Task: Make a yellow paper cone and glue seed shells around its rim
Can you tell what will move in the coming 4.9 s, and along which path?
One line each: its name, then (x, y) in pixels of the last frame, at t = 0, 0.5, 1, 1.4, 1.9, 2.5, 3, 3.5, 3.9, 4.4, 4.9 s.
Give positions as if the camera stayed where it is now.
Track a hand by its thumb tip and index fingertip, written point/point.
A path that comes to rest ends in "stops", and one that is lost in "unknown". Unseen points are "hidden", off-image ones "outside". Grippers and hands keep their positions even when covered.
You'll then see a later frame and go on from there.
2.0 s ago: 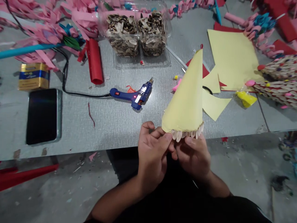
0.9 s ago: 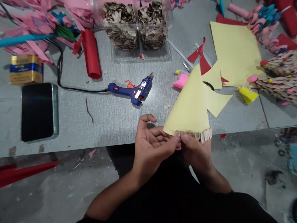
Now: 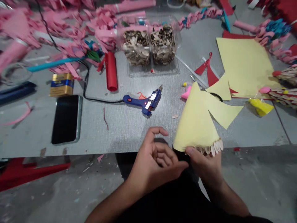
yellow paper cone: (196, 123) (197, 121) (198, 121) (198, 121) (200, 119) (202, 117) (206, 111) (204, 112) (206, 112) (204, 112) (201, 113)
pale seed shell: hidden hidden hidden hidden (172, 49) (166, 145) (175, 144) (180, 143) (185, 140) (185, 138) (183, 138)
left hand: (190, 170)/(166, 138) (156, 36)/(158, 40) (152, 32)/(160, 10) (149, 38)/(158, 27) (170, 49)/(166, 47) (172, 142)/(176, 143) (182, 147)/(185, 152) (186, 147)/(182, 164) (189, 142)/(194, 161) (190, 138)/(192, 160) (190, 142)/(191, 154)
right hand: (180, 144)/(183, 132) (184, 140)/(189, 124) (186, 143)/(190, 118) (185, 142)/(188, 119) (187, 140)/(190, 123) (185, 138)/(191, 126) (183, 137)/(186, 134) (184, 138)/(187, 137) (183, 139)/(186, 136) (181, 139)/(182, 147) (181, 138)/(184, 138)

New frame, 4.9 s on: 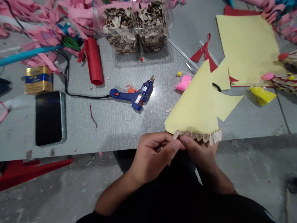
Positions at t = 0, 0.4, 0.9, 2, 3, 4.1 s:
yellow paper cone: (196, 107) (196, 108) (195, 109) (198, 111) (196, 109) (183, 108)
pale seed shell: (176, 134) (175, 135) (176, 136) (177, 132) (191, 135) hidden
left hand: (183, 139)/(185, 151) (180, 137)/(184, 158) (179, 139)/(182, 159) (147, 10)/(150, 12) (135, 109)/(140, 108) (122, 98)/(134, 89)
right hand: (175, 134)/(178, 134) (175, 137)/(180, 134) (173, 136)/(179, 130) (180, 136)/(184, 122) (196, 135)/(189, 115) (211, 114)/(200, 115)

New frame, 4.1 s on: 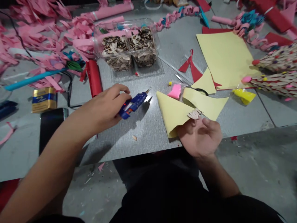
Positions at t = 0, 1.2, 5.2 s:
blue hot glue gun: (131, 105) (135, 143) (126, 130)
left hand: (120, 109)/(130, 100) (140, 129)/(139, 134) (134, 112)/(126, 110)
right hand: (198, 116)/(190, 118) (178, 124)/(176, 117) (196, 113)/(197, 95)

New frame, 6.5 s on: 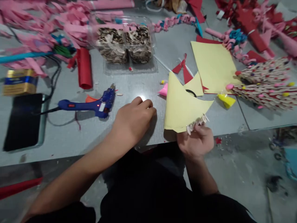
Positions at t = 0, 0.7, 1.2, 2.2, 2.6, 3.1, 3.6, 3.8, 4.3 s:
yellow paper cone: (181, 107) (177, 102) (178, 96) (177, 98) (175, 101) (173, 104) stops
pale seed shell: (156, 117) (163, 125) (167, 124) (167, 123) (168, 124) (170, 122) (168, 125) (167, 123) (171, 121)
left hand: (148, 112)/(152, 115) (157, 137)/(166, 131) (159, 136)/(170, 128) (160, 131)/(170, 126) (160, 129)/(170, 124) unknown
right hand: (195, 125)/(201, 107) (182, 123)/(191, 106) (177, 123)/(190, 103) (176, 119)/(169, 108) (182, 127)/(177, 113) (176, 118)/(181, 103) (173, 122)/(181, 115) (173, 121)/(179, 112) (178, 119)/(179, 113)

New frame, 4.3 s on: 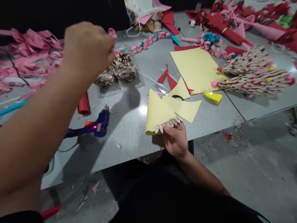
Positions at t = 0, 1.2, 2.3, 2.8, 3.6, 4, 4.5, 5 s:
yellow paper cone: (159, 113) (155, 110) (156, 110) (158, 110) (158, 109) (157, 108) (158, 105) (158, 102)
pale seed shell: hidden hidden hidden hidden hidden (132, 106) (154, 131) (153, 129)
left hand: (112, 43)/(104, 44) (148, 141)/(152, 145) (112, 89)/(103, 85) (113, 63)/(113, 46) (106, 54)/(109, 53) (131, 112)/(130, 102) (153, 129)/(140, 140) (154, 128)/(140, 138)
right hand: (163, 126)/(164, 120) (165, 128)/(163, 114) (166, 127)/(168, 111) (167, 127)/(168, 113) (168, 126)/(171, 111) (169, 124)/(170, 109) (161, 124)/(164, 107) (161, 127)/(166, 110)

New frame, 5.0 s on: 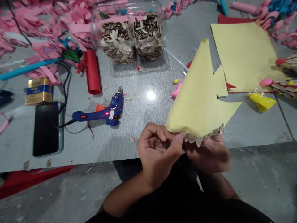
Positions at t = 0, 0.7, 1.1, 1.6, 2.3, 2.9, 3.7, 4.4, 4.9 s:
yellow paper cone: (197, 99) (196, 105) (200, 104) (199, 106) (197, 106) (197, 105) (196, 105) (197, 106) (200, 111)
pale seed shell: (182, 135) (185, 140) (187, 139) (187, 138) (188, 138) (188, 139) (189, 139) (190, 140) (190, 144)
left hand: (183, 133)/(163, 141) (156, 150)/(141, 164) (154, 138)/(136, 133) (157, 135)/(142, 141) (151, 139)/(136, 134) (160, 141)/(142, 135) (155, 140)/(135, 135) (155, 142)/(134, 137) (151, 64)/(134, 61)
right hand: (195, 136)/(202, 112) (205, 137)/(217, 113) (210, 139)/(224, 125) (207, 139)/(223, 125) (207, 139)/(224, 126) (207, 140)/(224, 128) (208, 138)/(216, 130) (208, 139)/(218, 133) (214, 141)/(219, 134)

